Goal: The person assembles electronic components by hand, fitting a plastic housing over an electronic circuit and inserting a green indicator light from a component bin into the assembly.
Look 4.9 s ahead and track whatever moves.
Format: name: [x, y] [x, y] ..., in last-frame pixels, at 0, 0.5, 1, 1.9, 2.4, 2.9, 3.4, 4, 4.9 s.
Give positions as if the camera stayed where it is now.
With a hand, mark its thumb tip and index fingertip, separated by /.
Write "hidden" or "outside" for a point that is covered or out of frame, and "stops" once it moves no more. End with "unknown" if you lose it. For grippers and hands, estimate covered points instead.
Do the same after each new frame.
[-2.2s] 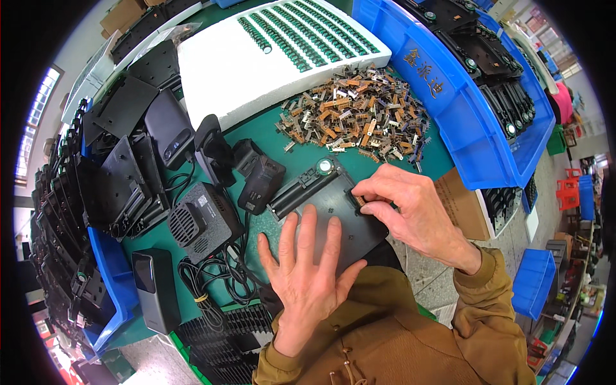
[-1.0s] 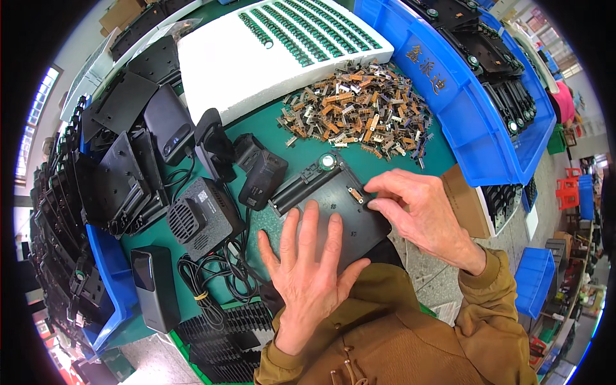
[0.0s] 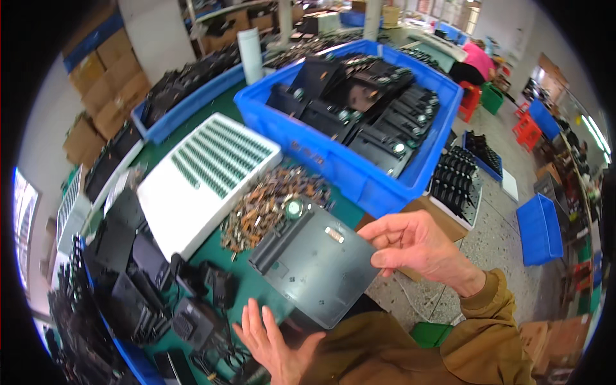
black plastic housing plate: [316, 265] [409, 68] [385, 91] [360, 93] [359, 96] [365, 90] stops
black plastic housing plate: [113, 250] [113, 250] [113, 250] [113, 250] [113, 250] [113, 250] [113, 250] [118, 239] [115, 250]
small brown metal contact strip: [334, 234] hidden hidden [376, 94] [371, 99] hidden hidden hidden hidden
left hand: [325, 331]/[263, 307] [319, 331]/[269, 305] [319, 334]/[273, 306] [321, 334]/[275, 306] [322, 334]/[276, 307] [333, 328]/[295, 300] [334, 323]/[297, 296] [343, 317]/[310, 292] [328, 321]/[286, 299]
right hand: [372, 257]/[358, 236] [438, 83]/[437, 80] [408, 104]/[410, 101] [371, 110]/[372, 109] [376, 112]/[374, 112] [402, 103]/[398, 96] [184, 251]/[171, 240] [131, 250]/[124, 211] [152, 217]/[138, 193]

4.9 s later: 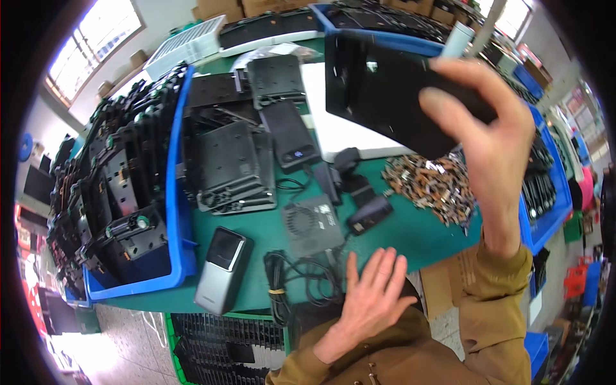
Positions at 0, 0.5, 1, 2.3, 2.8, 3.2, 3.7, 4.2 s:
black plastic housing plate: [399, 94] [432, 262] [414, 249] [410, 254] [409, 251] [412, 257] [410, 255] hidden
round green indicator light: [390, 109] [390, 109] [390, 109] [384, 107] [421, 185] [419, 218] stops
left hand: [412, 301]/[403, 260] [374, 280]/[383, 255] [380, 285]/[389, 256] [387, 286]/[390, 260] [381, 281]/[388, 253] stops
right hand: [430, 109]/[430, 79] [411, 298]/[408, 282] [387, 294]/[383, 277] [388, 107]/[387, 103] [428, 189]/[421, 179] [419, 224]/[418, 213] [420, 225]/[418, 212] [427, 225]/[421, 214]

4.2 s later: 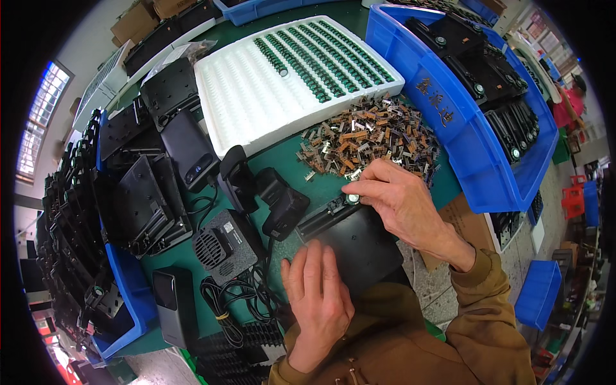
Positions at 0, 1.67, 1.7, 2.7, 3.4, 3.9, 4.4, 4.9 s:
small brown metal contact strip: hidden [427, 196] [427, 195] [416, 210] [374, 225] [368, 225] [371, 225] [376, 226]
right hand: [366, 200]/[354, 189] [429, 207]/[430, 194] [428, 206]/[430, 193] [419, 214]/[421, 205] [383, 230]/[382, 223] [381, 234]/[376, 227] [383, 234]/[378, 229] [387, 234]/[378, 225]

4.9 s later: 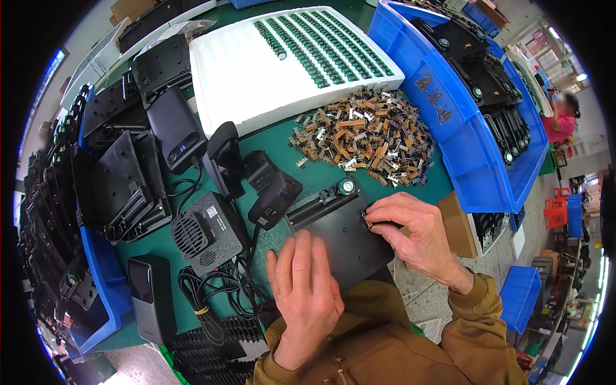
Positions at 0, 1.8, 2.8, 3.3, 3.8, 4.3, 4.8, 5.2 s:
black plastic housing plate: [340, 234] [544, 112] [509, 115] [519, 126] [513, 119] hidden hidden hidden
left hand: [324, 276]/[314, 242] [312, 273]/[296, 243] [305, 278]/[286, 256] [309, 274]/[293, 252] [313, 276]/[296, 254] [324, 270]/[315, 246] [344, 263]/[332, 241] [351, 261]/[336, 241]
right hand: [378, 228]/[370, 218] [549, 135]/[549, 134] [517, 126]/[519, 126] [521, 136]/[521, 137] [517, 135]/[518, 135] [533, 115]/[535, 106] [237, 61]/[222, 53] [115, 165]/[109, 139]

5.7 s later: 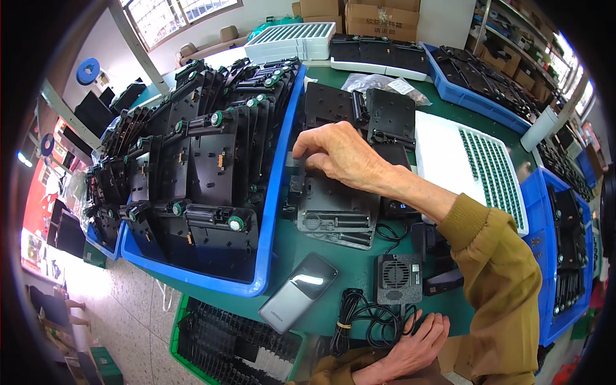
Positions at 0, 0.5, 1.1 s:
black plastic housing plate: [292, 185] [292, 177] [335, 147]
right hand: [311, 164]/[298, 155] [309, 151]/[297, 145] [360, 129]/[342, 121]

